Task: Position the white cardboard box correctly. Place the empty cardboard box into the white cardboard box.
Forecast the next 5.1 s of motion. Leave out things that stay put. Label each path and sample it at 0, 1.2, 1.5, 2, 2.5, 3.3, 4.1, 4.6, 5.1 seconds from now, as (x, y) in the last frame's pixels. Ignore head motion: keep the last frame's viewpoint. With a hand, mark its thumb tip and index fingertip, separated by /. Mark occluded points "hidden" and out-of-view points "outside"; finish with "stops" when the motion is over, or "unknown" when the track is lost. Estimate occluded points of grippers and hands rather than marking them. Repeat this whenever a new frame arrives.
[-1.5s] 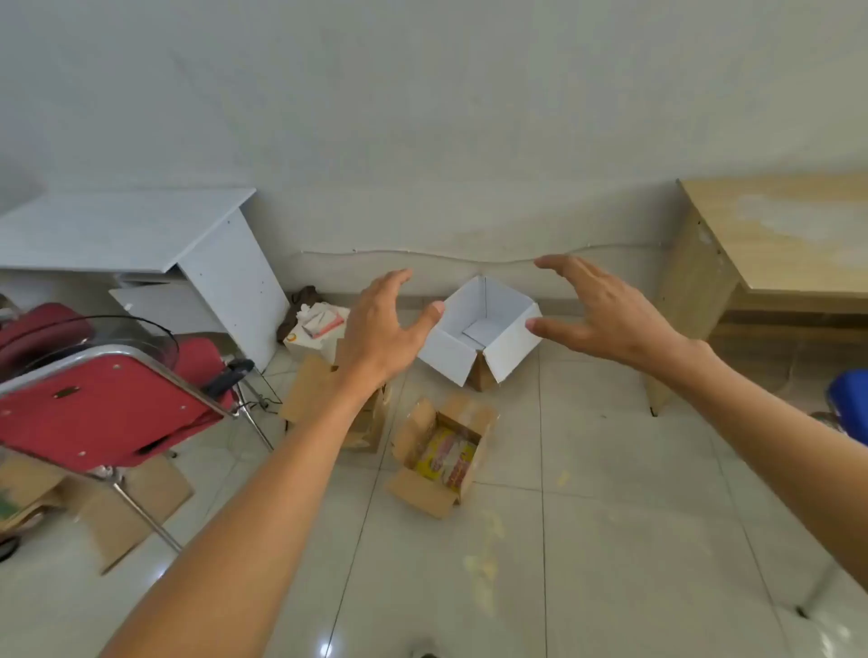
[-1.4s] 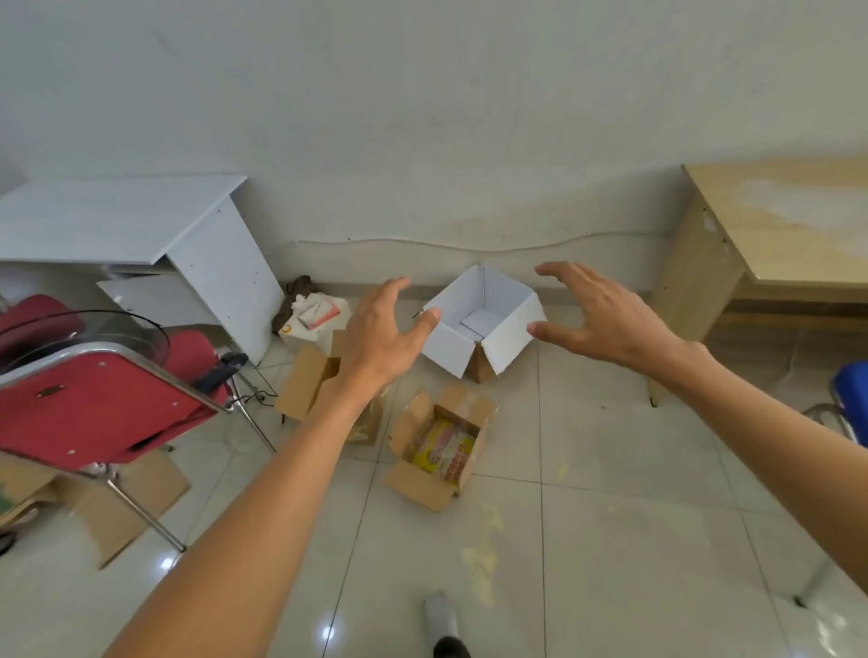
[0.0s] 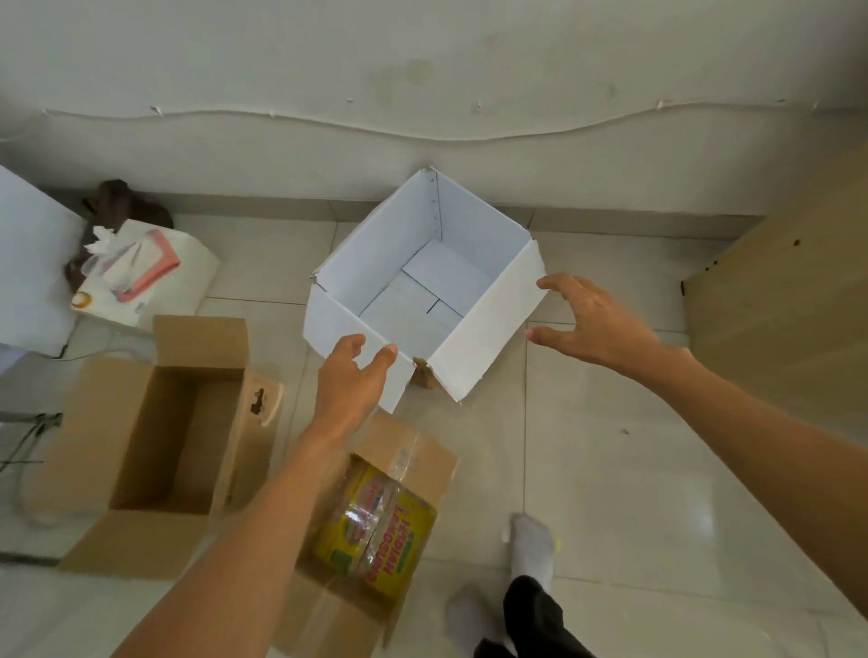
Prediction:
white cardboard box: (425, 289) (433, 289) (433, 288) (431, 276) (430, 265) (428, 250) (434, 259) stops
left hand: (392, 342)/(365, 332) (382, 329)/(356, 306) (363, 305)/(349, 290) (350, 299)/(346, 283) (340, 260)/(346, 269) (339, 255)/(348, 240) (358, 291)/(330, 275) (296, 396)/(272, 376) (146, 531)/(123, 517)
right hand: (527, 331)/(539, 282) (498, 293)/(507, 264) (491, 302)/(497, 266) (491, 303)/(503, 278) (482, 298)/(498, 278) (472, 287)/(488, 265) (452, 311)/(463, 277) (388, 413)/(401, 370) (241, 537)/(266, 484)

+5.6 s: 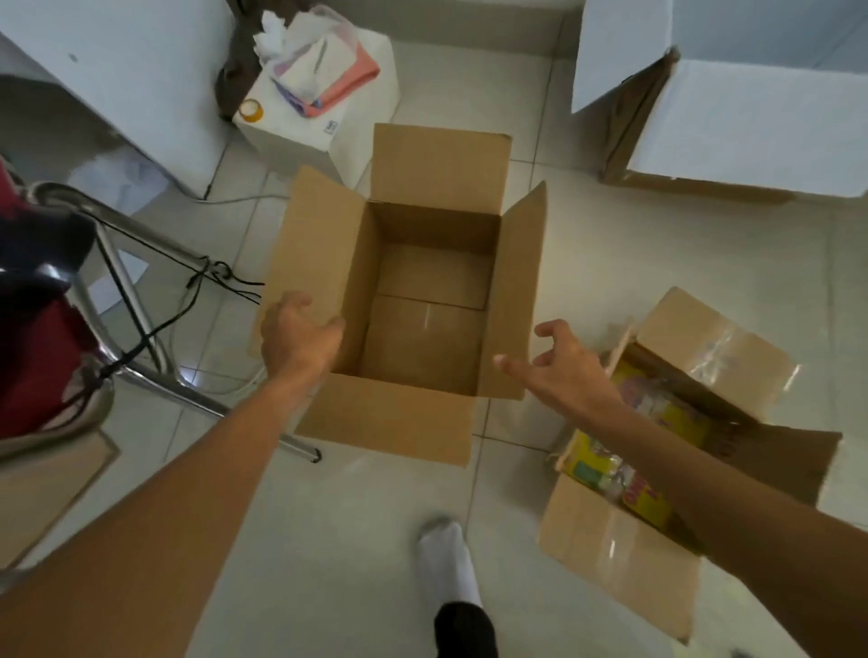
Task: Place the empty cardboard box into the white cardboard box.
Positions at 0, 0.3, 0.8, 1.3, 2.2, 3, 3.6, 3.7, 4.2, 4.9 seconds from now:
plain empty brown cardboard box: (414, 296) (418, 298) (428, 291) (443, 301) (452, 287) (451, 271) (451, 269) (450, 269) (458, 265) (458, 265)
left hand: (338, 318)/(307, 296) (297, 308)/(265, 289) (310, 331)/(313, 329) (367, 379)/(369, 376) (320, 307)/(293, 308) (312, 291)/(306, 287) (311, 283)/(300, 280) (312, 284)/(288, 275) (385, 298)/(339, 272) (604, 455)/(551, 426)
right hand: (495, 352)/(533, 328) (500, 348)/(522, 331) (537, 315)/(539, 310) (514, 412)/(531, 417) (568, 366)/(573, 353) (578, 308)/(585, 294) (577, 312)/(587, 301) (573, 308)/(590, 298) (625, 335)/(645, 319) (849, 480)/outside

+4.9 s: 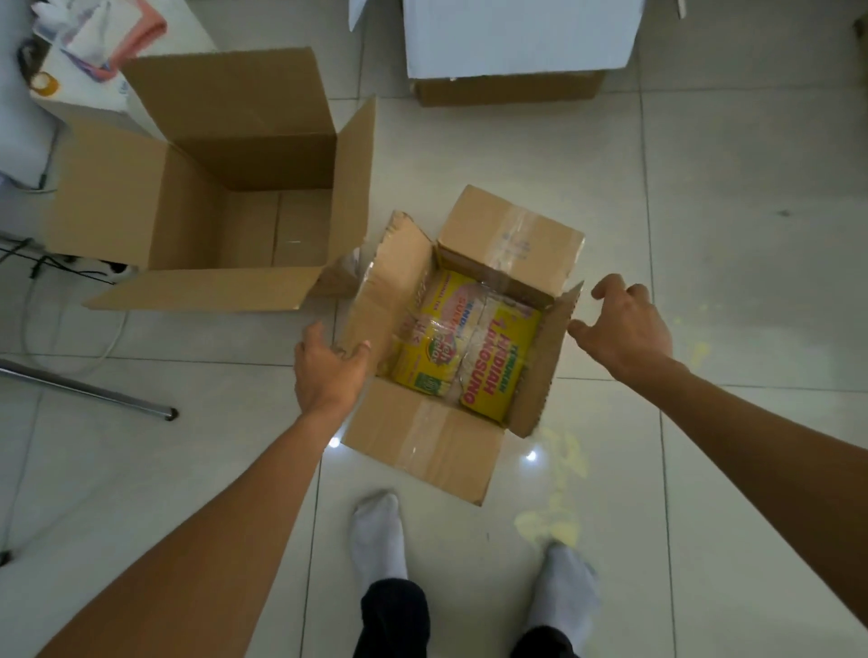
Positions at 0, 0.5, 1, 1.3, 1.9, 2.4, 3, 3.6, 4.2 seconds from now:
small cardboard box with yellow printed packaging inside: (464, 345) (486, 326) (503, 313) (504, 315) (515, 311) (516, 311) (522, 319) stops
left hand: (364, 340)/(320, 324) (397, 306)/(372, 268) (434, 372)/(406, 357) (443, 383)/(402, 381) (442, 373)/(400, 365) (451, 377)/(419, 369) (410, 348)/(400, 348) (159, 241)/(159, 255) (98, 214)/(40, 205)
right hand: (571, 315)/(599, 291) (595, 346)/(584, 348) (573, 400)/(564, 395) (568, 411)/(560, 408) (561, 401)/(562, 383) (566, 403)/(564, 383) (559, 373)/(564, 357) (381, 238)/(398, 236) (323, 183)/(366, 169)

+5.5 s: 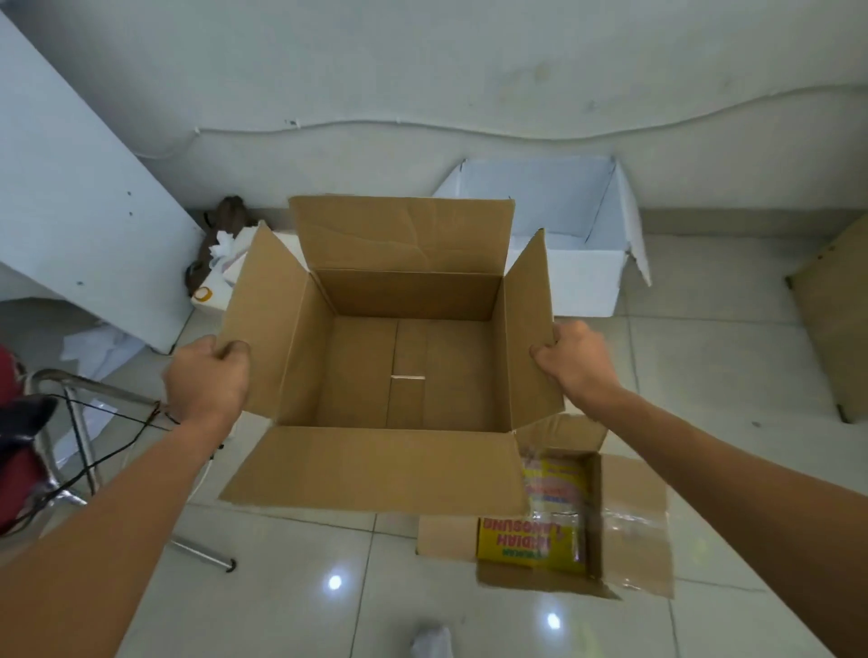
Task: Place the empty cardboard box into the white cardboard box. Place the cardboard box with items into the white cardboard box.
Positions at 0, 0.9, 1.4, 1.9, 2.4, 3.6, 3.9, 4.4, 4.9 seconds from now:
plain empty brown cardboard box: (400, 353) (569, 152) (564, 145) (539, 191) (535, 207) (534, 215) stops
small cardboard box with yellow printed packaging inside: (549, 522) (549, 522) (549, 522) (549, 522) (549, 522) (549, 522) (549, 522) (527, 502) (526, 502)
left hand: (236, 344)/(234, 366) (443, 124)/(445, 142) (466, 136)/(468, 148) (459, 181)/(461, 187) (461, 204)/(456, 209) (472, 291)/(456, 281) (477, 391)/(451, 381) (477, 483)/(437, 461) (450, 465)/(447, 470)
right hand: (537, 345)/(533, 351) (711, 120)/(713, 130) (674, 122)/(674, 127) (624, 172)/(627, 178) (607, 202)/(610, 207) (621, 297)/(626, 277) (628, 390)/(638, 369) (629, 524)/(649, 495) (636, 524)/(638, 520)

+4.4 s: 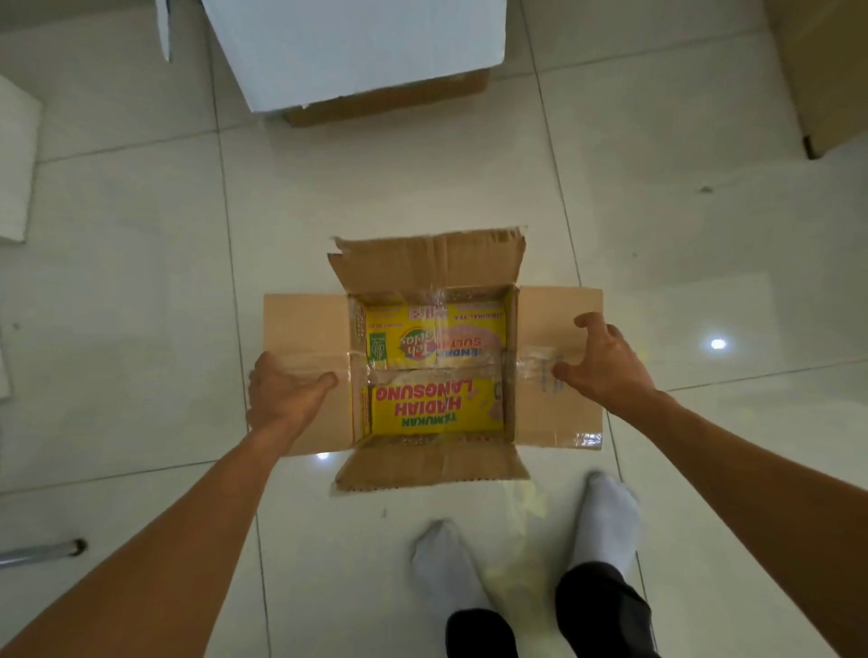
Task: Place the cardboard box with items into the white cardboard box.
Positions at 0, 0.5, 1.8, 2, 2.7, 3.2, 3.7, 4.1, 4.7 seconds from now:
small cardboard box with yellow printed packaging inside: (434, 366) (432, 367) outside outside outside outside (369, 24) (377, 41) (378, 52)
left hand: (341, 372)/(281, 357) (293, 360)/(290, 368) outside outside outside outside outside outside outside
right hand: (554, 366)/(577, 320) (562, 364)/(566, 357) outside outside outside outside outside outside outside

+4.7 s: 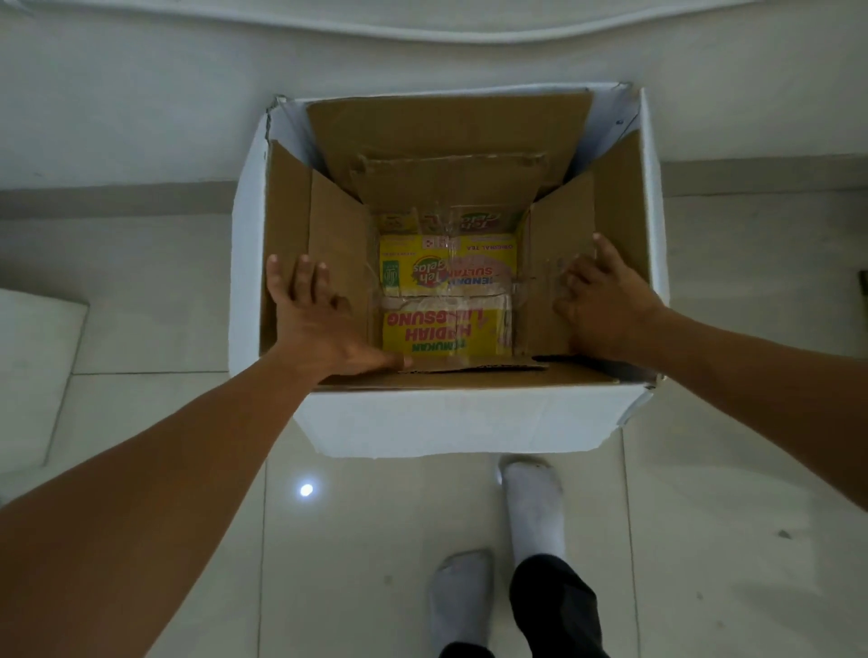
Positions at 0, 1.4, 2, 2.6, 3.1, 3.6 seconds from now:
white cardboard box: (461, 404) (457, 402) (503, 448) (692, 539) (797, 531) (854, 534)
plain empty brown cardboard box: (454, 133) (460, 129) (536, 193) (832, 308) outside outside
small cardboard box with yellow printed packaging inside: (448, 278) (454, 273) (520, 340) (785, 451) outside outside
left hand: (413, 359)/(344, 288) (300, 291)/(265, 279) (364, 356)/(362, 349) (622, 465)/(588, 450) (768, 447)/(732, 429) (825, 441)/(790, 437)
right hand: (570, 326)/(560, 295) (609, 308)/(670, 267) (691, 407)/(685, 375) outside outside outside

